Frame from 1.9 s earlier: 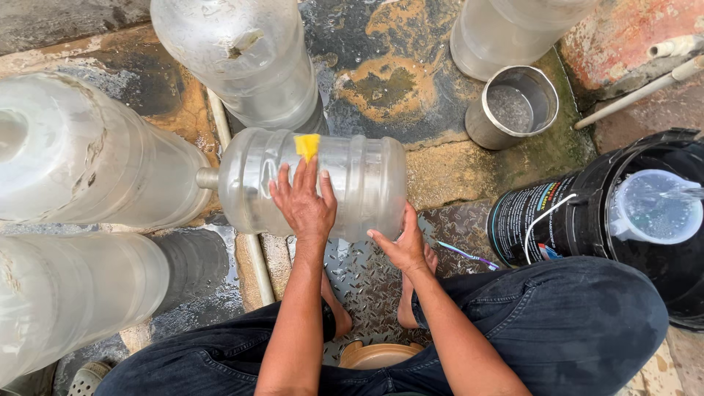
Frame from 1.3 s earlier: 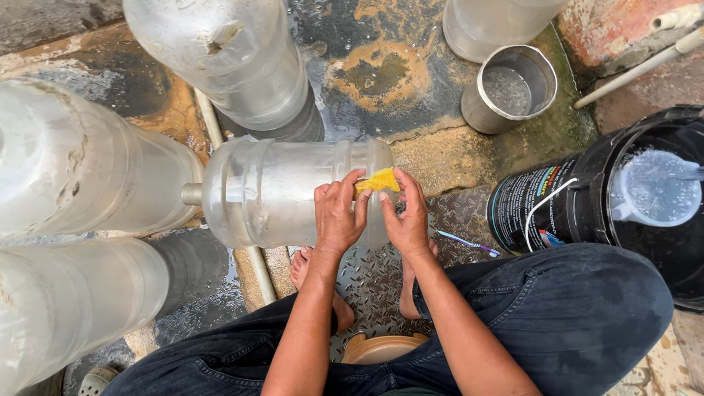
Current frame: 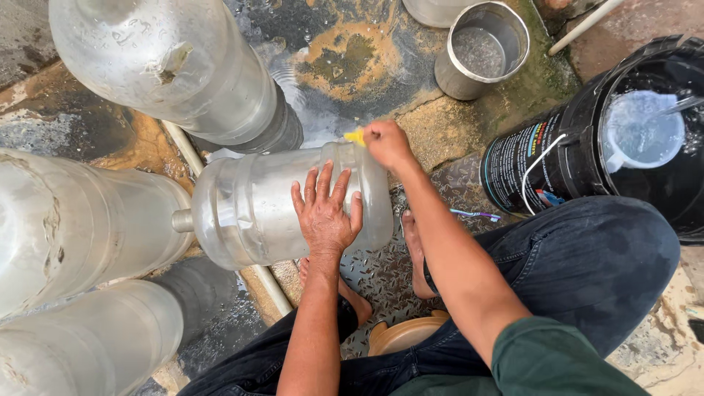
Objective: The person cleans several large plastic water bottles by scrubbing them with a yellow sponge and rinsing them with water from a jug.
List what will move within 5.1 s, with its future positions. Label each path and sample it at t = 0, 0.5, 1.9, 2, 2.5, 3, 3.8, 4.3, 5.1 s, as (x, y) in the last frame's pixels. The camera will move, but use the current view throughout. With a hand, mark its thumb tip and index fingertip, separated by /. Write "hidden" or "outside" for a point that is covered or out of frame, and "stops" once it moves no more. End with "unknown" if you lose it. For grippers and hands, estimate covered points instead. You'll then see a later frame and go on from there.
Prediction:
large clear plastic water bottle: (288, 206) (289, 209) (295, 209) (293, 209) (306, 225) (307, 242) (304, 211) (287, 216) (292, 214)
yellow sponge: (355, 136) (361, 145) (354, 136) (378, 168) (370, 145) (371, 165) (396, 161) (383, 182) (373, 159)
left hand: (356, 197)/(348, 172) (359, 202)/(350, 178) (371, 205)/(331, 164) (372, 204)/(332, 163) (383, 252)/(377, 227) (373, 232)/(345, 205) (362, 188)/(351, 170) (355, 197)/(331, 170) (360, 215)/(339, 187)
right hand: (365, 135)/(367, 142) (371, 140)/(368, 138) (361, 146)/(363, 141) (379, 175)/(379, 173) (373, 154)/(374, 151) (377, 163)/(374, 165) (374, 189)/(395, 160) (377, 201)/(384, 181) (379, 167)/(377, 164)

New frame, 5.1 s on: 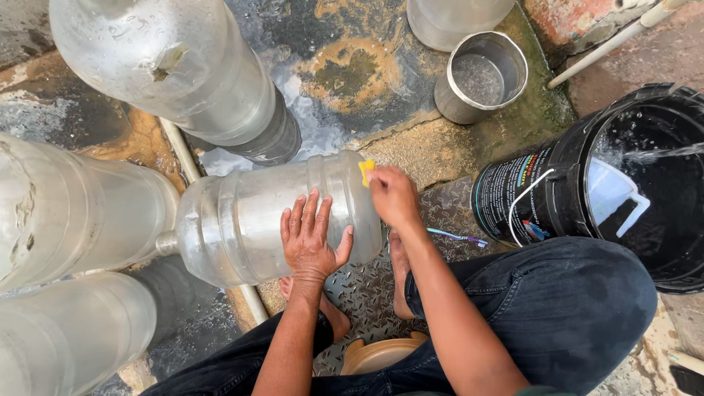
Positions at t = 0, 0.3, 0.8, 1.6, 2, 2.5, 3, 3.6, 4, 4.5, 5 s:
yellow sponge: (366, 171) (353, 146) (374, 232) (372, 217) (362, 185) (353, 162) (369, 193) (373, 183) hidden hidden hidden
left hand: (347, 226)/(328, 197) (349, 246)/(330, 222) (335, 188)/(318, 170) (333, 193)/(317, 176) (329, 194)/(317, 176) (335, 215)/(321, 193) (338, 227)/(326, 206) (337, 227)/(322, 205) (336, 227)/(321, 205) stops
right hand: (371, 179)/(369, 175) (357, 150)/(354, 148) (377, 237)/(377, 235) (373, 217)/(373, 215) (366, 194)/(365, 188) (356, 162)/(358, 162) (374, 192)/(371, 192) (374, 193)/(370, 187) (368, 203)/(364, 200) (370, 203)/(366, 199) (370, 202)/(367, 192)

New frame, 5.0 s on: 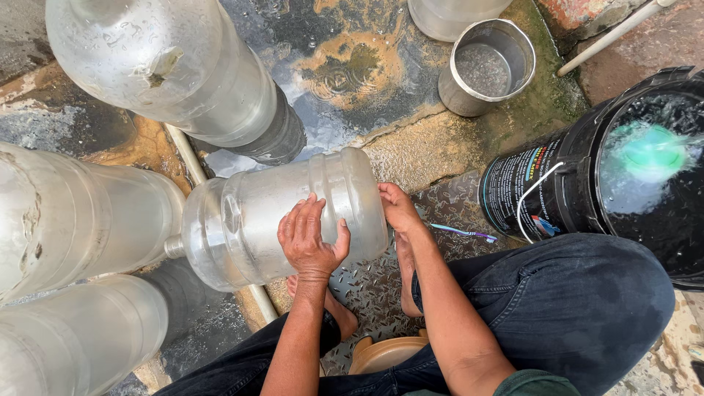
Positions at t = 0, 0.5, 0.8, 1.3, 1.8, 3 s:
large clear plastic water bottle: (283, 220) (282, 225) (267, 212) (267, 236) (290, 226) (285, 192)
yellow sponge: hidden (375, 181) (358, 186) (348, 208) (267, 202) (272, 185)
left hand: (337, 218)/(322, 199) (351, 216)/(325, 192) (352, 190)/(351, 179) (345, 212)/(334, 194) (272, 213)/(249, 193) (291, 195)/(271, 176)
right hand: (375, 197)/(372, 187) (378, 181)/(382, 173) (486, 170)/(491, 137) unknown

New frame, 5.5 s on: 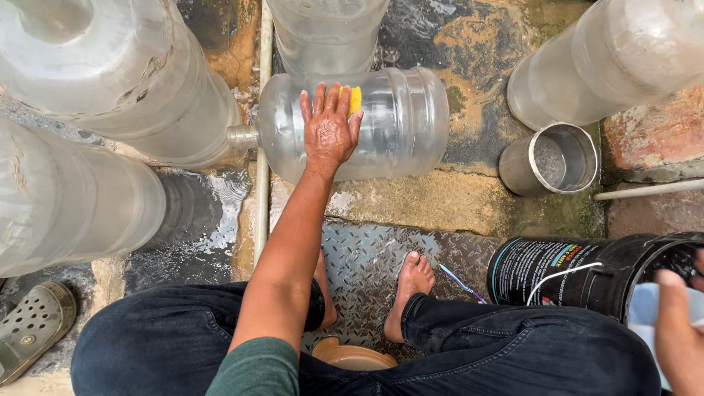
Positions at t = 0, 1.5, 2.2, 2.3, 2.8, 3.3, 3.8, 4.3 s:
large clear plastic water bottle: (350, 125) (398, 172) (407, 203) (413, 196) (406, 204) (405, 212) (408, 216) (399, 212)
yellow sponge: (351, 100) (451, 151) (437, 167) (384, 164) (475, 167) (346, 157) (346, 169) (354, 208)
left hand: (358, 116)/(345, 90) (338, 210)/(316, 198) (333, 230)/(318, 210) (340, 225)/(321, 207) (352, 211)/(329, 190) (349, 233)/(325, 215) (356, 249)/(330, 235) (348, 225)/(321, 204)
right hand: (621, 258)/(648, 232) (452, 151)/(469, 130) (428, 164)/(448, 145) (374, 170)/(394, 145) (471, 169)/(483, 152) (347, 163)/(355, 148) (352, 168)/(351, 158) (353, 215)/(354, 196)

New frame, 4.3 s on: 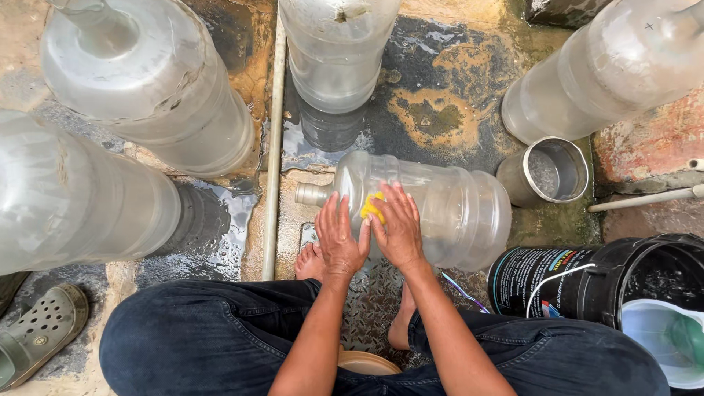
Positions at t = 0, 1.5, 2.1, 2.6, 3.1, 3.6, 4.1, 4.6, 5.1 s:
large clear plastic water bottle: (416, 211) (425, 211) (425, 207) (427, 217) (438, 204) (440, 210) (434, 204) (435, 209) (437, 200)
yellow sponge: (373, 207) (389, 207) (409, 210) (411, 196) (413, 183) (404, 163) (419, 198) (384, 164) (445, 168)
left hand: (365, 223)/(341, 202) (378, 208)/(357, 186) (385, 216)/(365, 194) (389, 244)/(368, 224) (389, 247)/(373, 232) (402, 219)/(384, 189) (402, 224)/(382, 196) (400, 244)/(380, 222) (389, 233)/(370, 208)
right hand: (372, 213)/(374, 195) (394, 222)/(390, 200) (404, 225)/(406, 202) (383, 169)/(380, 169) (405, 205)/(405, 186) (409, 171)/(407, 166) (412, 206)/(414, 194) (388, 166)/(388, 164) (415, 190)/(440, 168)

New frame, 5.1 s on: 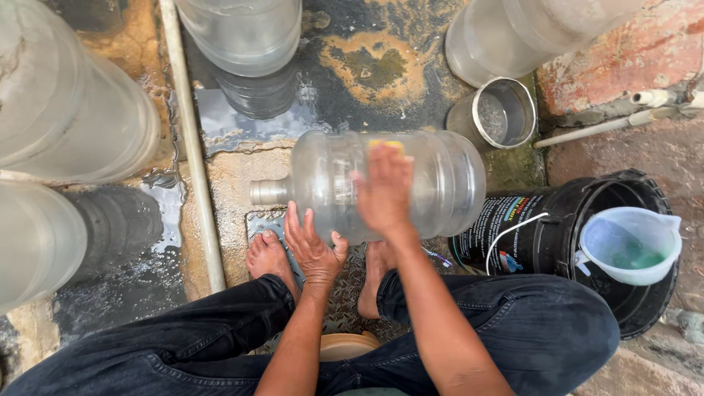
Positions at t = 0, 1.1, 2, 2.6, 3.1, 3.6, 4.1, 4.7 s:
large clear plastic water bottle: (382, 186) (348, 170) (356, 177) (344, 173) (351, 175) (340, 183) (310, 165) (383, 155)
yellow sponge: (385, 147) (335, 173) (334, 168) (320, 153) (344, 148) (442, 152) (453, 173) (535, 234)
pale blue plastic jug: (630, 245) (630, 245) (630, 245) (630, 245) (630, 245) (630, 245) (630, 245) (600, 280)
left hand: (336, 230)/(308, 210) (308, 170)/(280, 140) (293, 170)/(274, 143) (287, 171)/(268, 146) (288, 179)/(269, 156) (239, 157)/(208, 178) (251, 136)/(196, 112) (391, 143)/(369, 97)
right hand: (356, 178)/(380, 148) (324, 204)/(338, 167) (329, 193)/(325, 171) (322, 177)/(325, 149) (342, 164)/(357, 135) (438, 163)/(448, 152) (485, 176)/(462, 171) (617, 288)/(655, 283)

